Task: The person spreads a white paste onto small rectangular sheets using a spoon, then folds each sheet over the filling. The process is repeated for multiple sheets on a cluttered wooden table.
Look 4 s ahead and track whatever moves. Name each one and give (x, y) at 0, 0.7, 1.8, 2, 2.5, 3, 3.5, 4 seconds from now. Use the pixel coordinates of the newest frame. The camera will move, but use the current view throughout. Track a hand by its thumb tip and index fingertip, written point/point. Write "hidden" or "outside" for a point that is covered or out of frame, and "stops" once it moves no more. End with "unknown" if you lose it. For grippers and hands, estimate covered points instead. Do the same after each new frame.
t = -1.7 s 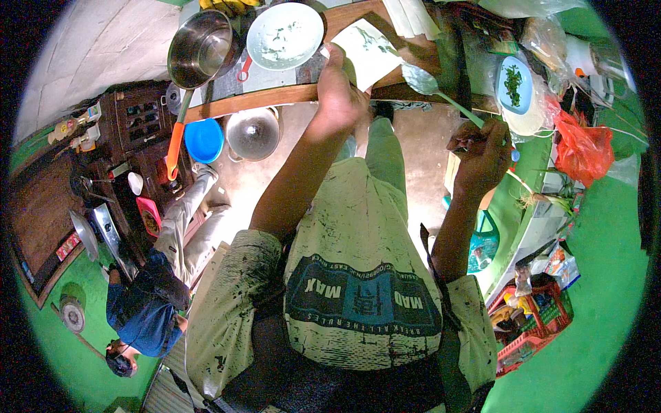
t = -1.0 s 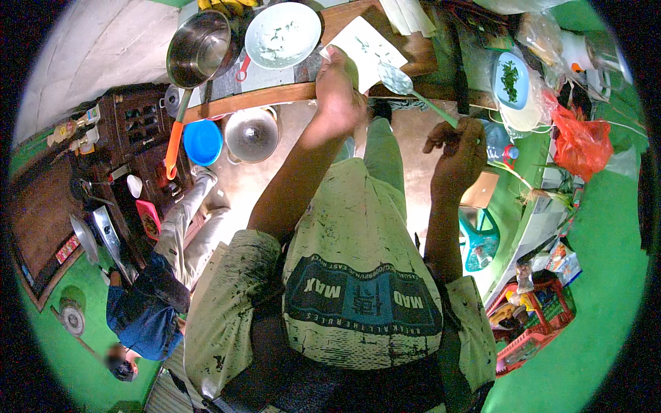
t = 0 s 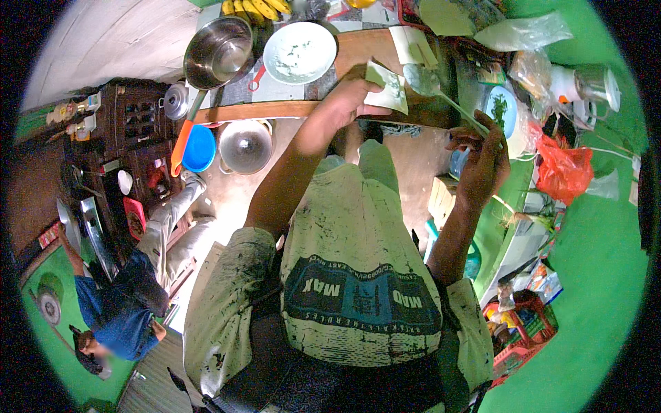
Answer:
metal spoon: (444, 96) (326, 42) stops
pale square wrapper sheet: (386, 88) (374, 82) (363, 80) (361, 79) (359, 81) (368, 81) (379, 85) (387, 94)
left hand: (380, 83)/(384, 77) (345, 78)/(336, 70) (370, 110)/(357, 102) (373, 109)/(357, 102) (373, 112)/(342, 100) (366, 113)/(351, 102) (376, 119)/(370, 110) (375, 126)/(372, 118)
right hand: (497, 130)/(474, 114) (361, 52)/(362, 39) (405, 82)/(395, 73) (399, 81)/(390, 74) (388, 93)/(391, 78) (394, 91)/(398, 86) (402, 101)/(404, 95) (407, 115)/(413, 106)

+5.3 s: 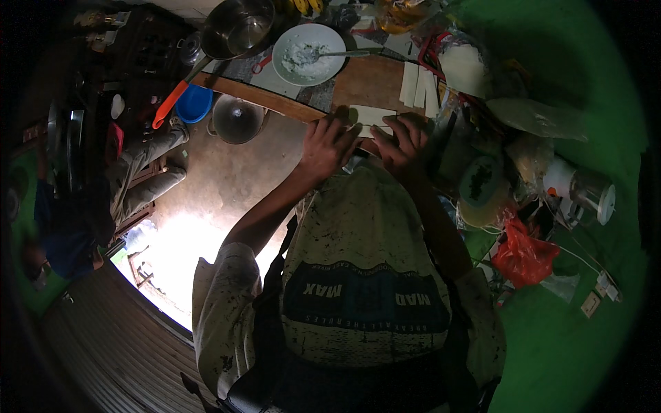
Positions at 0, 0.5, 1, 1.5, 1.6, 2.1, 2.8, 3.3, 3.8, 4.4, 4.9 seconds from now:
pale square wrapper sheet: (371, 121) (372, 120) (372, 120) (373, 117) (373, 117) (368, 122) (377, 119) (402, 109) (412, 101) (412, 108) (405, 119)
left hand: (355, 143)/(357, 128) (357, 147)/(365, 129) (360, 136)/(359, 126) (361, 122)/(368, 97) (361, 122)/(366, 101) (346, 137)/(355, 122) (359, 121)/(363, 107) (401, 93)/(396, 92) (421, 85)/(413, 82) (422, 93)/(414, 90) (413, 116)/(411, 108)
right hand: (379, 144)/(374, 131) (380, 144)/(377, 133) (383, 135)/(386, 124) (385, 118)/(386, 106) (385, 119)/(386, 109) (382, 136)/(383, 125) (388, 132)/(388, 120) (399, 126)/(399, 119) (416, 101)/(406, 107) (409, 107)/(398, 104) (398, 130)/(391, 129)

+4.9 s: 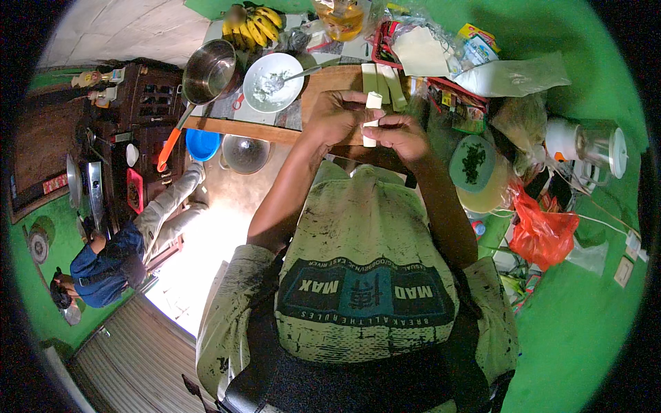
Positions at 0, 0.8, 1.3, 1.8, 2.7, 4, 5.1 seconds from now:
pale square wrapper sheet: (372, 119) (343, 132) (335, 127) (335, 121) (343, 118) (361, 123) (369, 87)
left hand: (378, 114)/(375, 107) (354, 114)/(352, 115) (344, 116)/(342, 110) (346, 112)/(339, 104) (349, 105)/(338, 93) (364, 109)/(362, 99) (370, 86)/(347, 66)
right hand: (366, 131)/(361, 132) (341, 133)/(338, 133) (327, 139)/(326, 132) (328, 142)/(329, 136) (337, 149)/(343, 137) (353, 149)/(361, 132) (410, 82)/(414, 68)

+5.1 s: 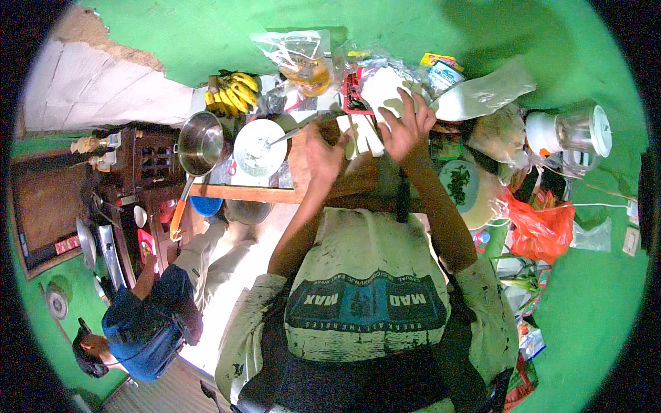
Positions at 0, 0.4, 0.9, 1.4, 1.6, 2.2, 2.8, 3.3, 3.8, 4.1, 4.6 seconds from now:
metal spoon: (286, 136) (286, 136) (286, 136) (286, 136) (281, 139) (276, 150) (276, 168) (263, 160) (273, 157) (267, 160) (270, 170)
pale square wrapper sheet: (388, 95) (375, 118) (318, 175) (286, 174) stops
left hand: (348, 134)/(323, 119) (350, 149)/(332, 141) (318, 169)/(313, 155) (268, 182)/(241, 175) (255, 174)/(243, 170) (249, 153)/(254, 157) (253, 159)/(256, 158) (269, 174)/(258, 146) (253, 162)/(260, 145) (251, 162)/(257, 144) (243, 156)/(257, 146)
right hand: (382, 124)/(384, 110) (384, 120)/(387, 115) (332, 204)/(332, 186) (303, 157)/(305, 130) (292, 144)/(288, 118) (287, 163)/(286, 156) (295, 189)/(289, 175) (271, 168)/(275, 160) (276, 161)/(283, 157) (270, 164)/(273, 158) (275, 179)/(270, 171)

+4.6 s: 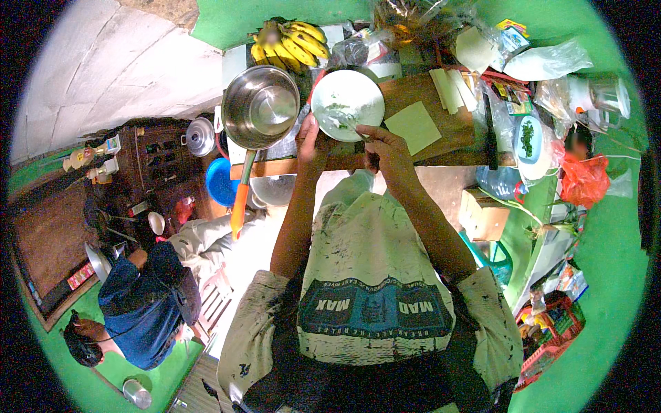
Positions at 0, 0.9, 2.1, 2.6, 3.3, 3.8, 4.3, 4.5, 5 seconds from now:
metal spoon: (356, 130) (357, 134) (377, 114) (379, 136) (369, 122) (374, 112) (434, 110) (464, 120) (448, 140)
left hand: (311, 119)/(323, 107) (315, 121)/(322, 108) (317, 119)/(323, 106) (318, 121)/(323, 108) (325, 127)/(317, 111) (321, 123)/(317, 113) (352, 146)/(342, 136) (382, 163)/(371, 149) (397, 155)/(390, 126)
right hand: (366, 141)/(354, 133) (371, 157)/(366, 138) (402, 120)/(385, 110) (397, 148)/(399, 139) (380, 133)/(382, 130) (386, 122)/(388, 115) (452, 142)/(455, 126) (478, 156)/(483, 143) (464, 155)/(464, 148)

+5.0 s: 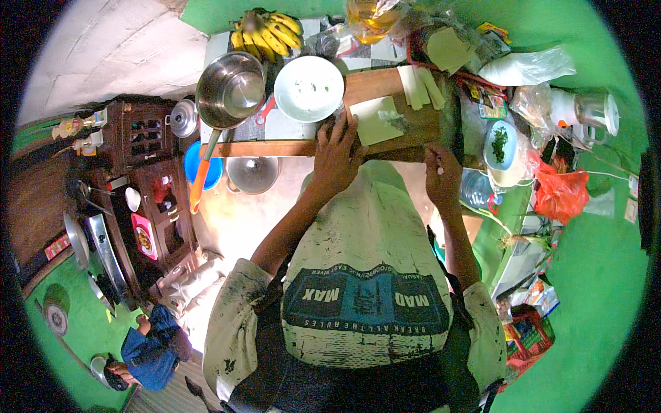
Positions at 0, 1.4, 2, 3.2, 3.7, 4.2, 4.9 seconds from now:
metal spoon: (411, 136) (389, 135) (412, 135) (395, 112) (387, 127) (376, 100) (340, 81)
pale square wrapper sheet: (376, 121) (389, 129) (389, 130) (380, 131) stops
left hand: (359, 148)/(353, 119) (354, 136)/(350, 112) (355, 135)/(350, 111) (357, 137)/(351, 111) (357, 137)/(351, 112) (357, 135)/(350, 110) (364, 145)/(349, 127)
right hand: (426, 152)/(428, 145) (402, 148)/(400, 147) (420, 150)/(419, 150) (413, 129)/(402, 118) (413, 139)/(400, 129) (391, 115)/(383, 105) (403, 139)/(405, 126)

